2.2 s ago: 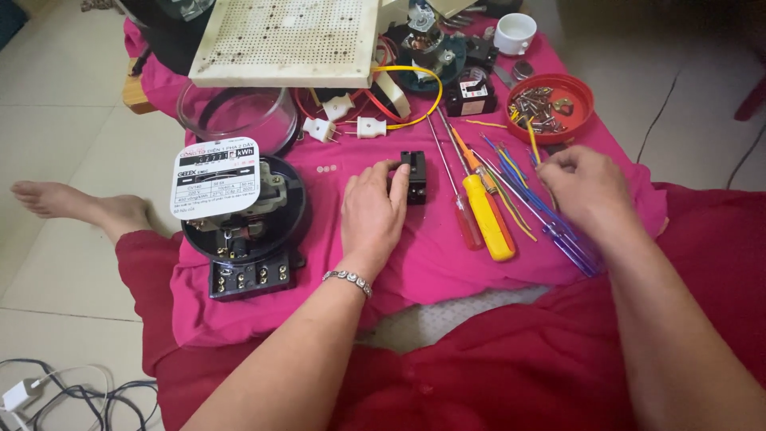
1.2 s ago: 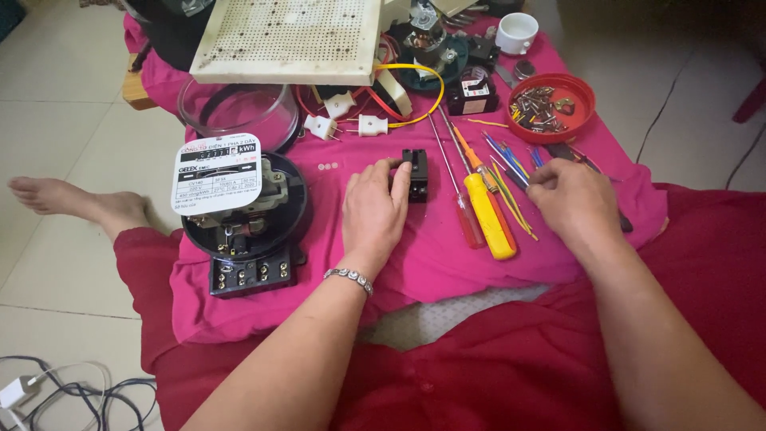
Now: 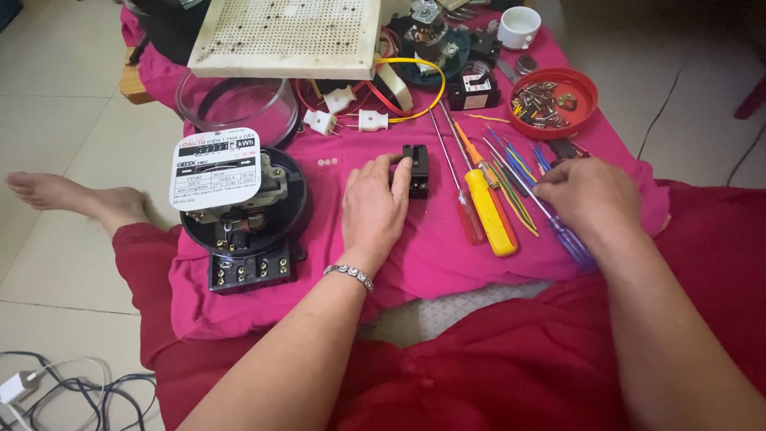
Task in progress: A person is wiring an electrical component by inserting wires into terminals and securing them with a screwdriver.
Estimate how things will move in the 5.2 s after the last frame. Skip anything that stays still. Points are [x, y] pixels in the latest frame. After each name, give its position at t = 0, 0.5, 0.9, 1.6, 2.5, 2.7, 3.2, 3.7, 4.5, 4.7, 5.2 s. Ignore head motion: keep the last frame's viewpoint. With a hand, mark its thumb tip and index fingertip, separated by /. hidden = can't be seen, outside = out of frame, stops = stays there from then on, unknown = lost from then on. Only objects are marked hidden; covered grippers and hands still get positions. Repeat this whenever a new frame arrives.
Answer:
black circuit breaker: [415, 171] [415, 171] [415, 171] [415, 171] [415, 171] [415, 171] [415, 171] [415, 171] [380, 162] [387, 162] [390, 163]
blue wire: hidden hidden hidden hidden [545, 193] [540, 187] [575, 181] [501, 206] [466, 203] [459, 217] [467, 245]
blue wire: hidden hidden hidden hidden [538, 181] [535, 181] [566, 173] [492, 206] [451, 220] stops
left hand: [406, 165]/[396, 164] [405, 167]/[395, 165] [407, 169]/[397, 167] [404, 166]/[396, 165] [399, 167]/[396, 163] [400, 167]/[396, 162] [402, 168]/[398, 163] [435, 190]/[404, 143] [421, 170]/[366, 141] [387, 142]/[360, 138] [371, 149]/[373, 142]
right hand: [537, 193]/[549, 182] [551, 187]/[560, 186] [556, 179]/[561, 175] [557, 174]/[557, 172] [548, 201]/[565, 195] [545, 201]/[558, 201] [573, 176]/[571, 186] [492, 198]/[493, 204] [463, 210]/[472, 200] [458, 227]/[464, 219] [462, 253]/[467, 247]

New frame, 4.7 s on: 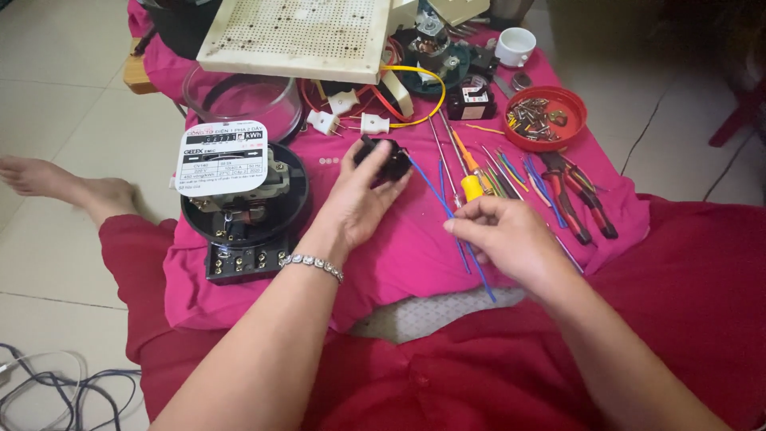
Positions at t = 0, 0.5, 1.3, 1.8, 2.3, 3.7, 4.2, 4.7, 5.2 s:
blue wire: [452, 219] [459, 246] [453, 250] [450, 254] [444, 255] [436, 228] [436, 251] [442, 242] [422, 201]
left hand: [386, 142]/[358, 139] [369, 149]/[371, 144] [372, 152]/[372, 146] [378, 157]/[375, 145] [375, 153]/[371, 144] [373, 151]/[367, 142] [377, 148]/[372, 137] [375, 151]/[371, 141] [384, 155]/[376, 135]
right hand: [451, 228]/[456, 221] [454, 254]/[458, 248] [449, 253]/[449, 253] [445, 259]/[451, 256] [441, 264]/[443, 255] [437, 236]/[439, 234] [422, 221]/[422, 232] [420, 214]/[412, 202] [428, 211]/[420, 206]

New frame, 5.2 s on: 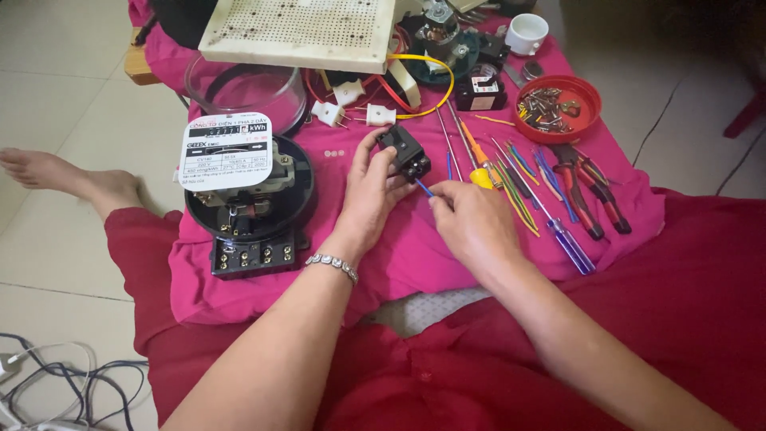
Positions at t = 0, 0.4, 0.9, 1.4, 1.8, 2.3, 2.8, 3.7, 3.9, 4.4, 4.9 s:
black circuit breaker: [405, 153] [405, 155] [403, 152] [402, 151] [402, 158] [407, 181] [413, 171] [427, 177] [431, 175] [432, 186] [429, 182]
blue wire: [431, 194] [427, 188] [421, 185] [422, 185] [443, 170] [531, 153] [473, 126] [447, 74] [520, 74] [505, 73] [426, 60]
left hand: [393, 146]/[384, 126] [391, 144]/[384, 130] [389, 144]/[380, 127] [388, 146]/[379, 128] [407, 168]/[388, 118] [420, 206]/[409, 158] [430, 191]/[411, 153] [443, 203]/[430, 161] [441, 205]/[429, 159] [442, 162]/[444, 145] [432, 155]/[432, 147]
right hand: [437, 204]/[429, 199] [434, 198]/[429, 194] [429, 195]/[423, 200] [431, 194]/[424, 196] [458, 174]/[452, 167] [450, 176]/[448, 171] [470, 145]/[481, 140] [438, 152]/[441, 145] [456, 161]/[456, 140] [465, 159]/[456, 139] [478, 180]/[470, 162]

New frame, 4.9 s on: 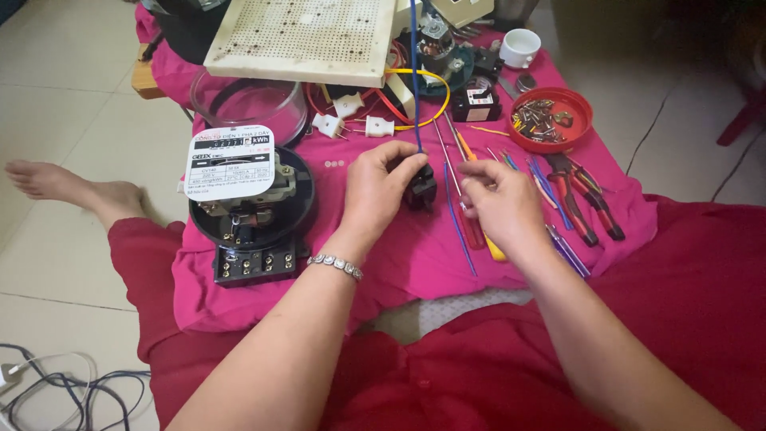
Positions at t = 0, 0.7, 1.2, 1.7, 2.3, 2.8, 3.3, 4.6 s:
black circuit breaker: [421, 188] [421, 188] [423, 185] [409, 174] [412, 174] [416, 177] [421, 178] [422, 180]
blue wire: [415, 72] [422, 75] [427, 71] [381, 55] [378, 51] [396, 52] [415, 57] [455, 61]
red-handled screwdriver: [462, 200] [462, 200] [479, 199] [509, 198] [550, 255] [551, 254] [553, 262] [566, 266]
left hand: [423, 162]/[424, 154] [422, 161]/[423, 152] [422, 156]/[426, 152] [401, 141]/[406, 140] [402, 143]/[410, 140] [409, 145]/[417, 142] [418, 146]/[414, 143] [423, 146]/[427, 133]
right hand: [469, 185]/[461, 168] [477, 216]/[490, 198] [461, 209]/[473, 199] [488, 215]/[497, 209] [504, 255]/[496, 242] [510, 242]/[493, 244] [523, 251]/[497, 246] [520, 275]/[513, 238]

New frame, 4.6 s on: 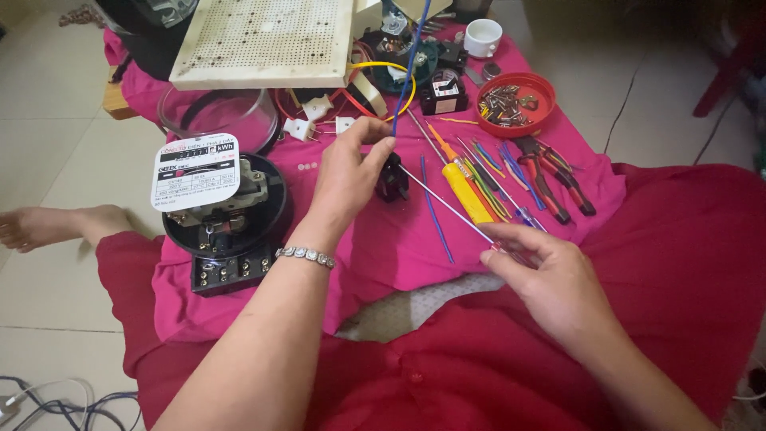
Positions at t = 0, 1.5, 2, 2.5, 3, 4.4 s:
blue wire: [412, 60] [352, 65] [337, 74] [373, 63] [361, 64] [370, 63]
left hand: [390, 145]/[393, 133] [393, 151]/[388, 149] [372, 152]/[379, 143] [376, 145]/[385, 139] [376, 147]/[384, 139] [388, 156]/[389, 148]

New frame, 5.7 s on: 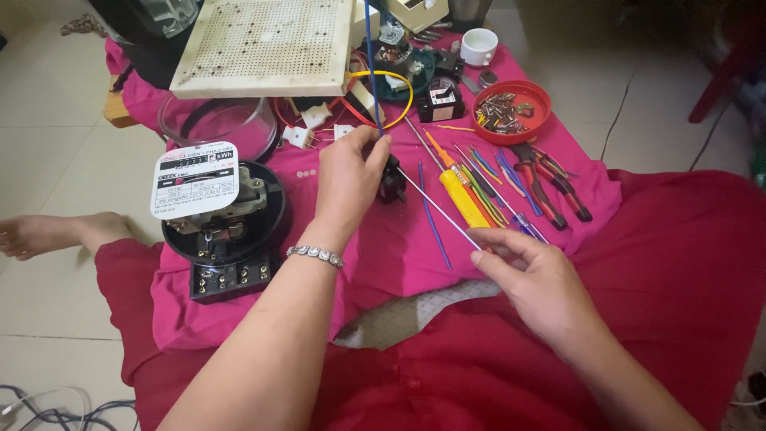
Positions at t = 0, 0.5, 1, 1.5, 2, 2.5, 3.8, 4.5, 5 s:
blue wire: [371, 62] [361, 64] [345, 65] [356, 66] [361, 67] [382, 72] [379, 67] stops
red-handled screwdriver: [481, 250] [482, 245] [483, 244] [481, 242] [461, 247] [461, 254] [463, 262] [469, 260] [471, 260]
right hand: [475, 260]/[470, 235] [482, 257]/[476, 234] [485, 255]/[479, 232] [487, 252]/[480, 233] [468, 253]/[454, 236] [465, 261]/[456, 257] [475, 256]/[453, 261] [463, 270]/[461, 262] [460, 272]/[457, 249]

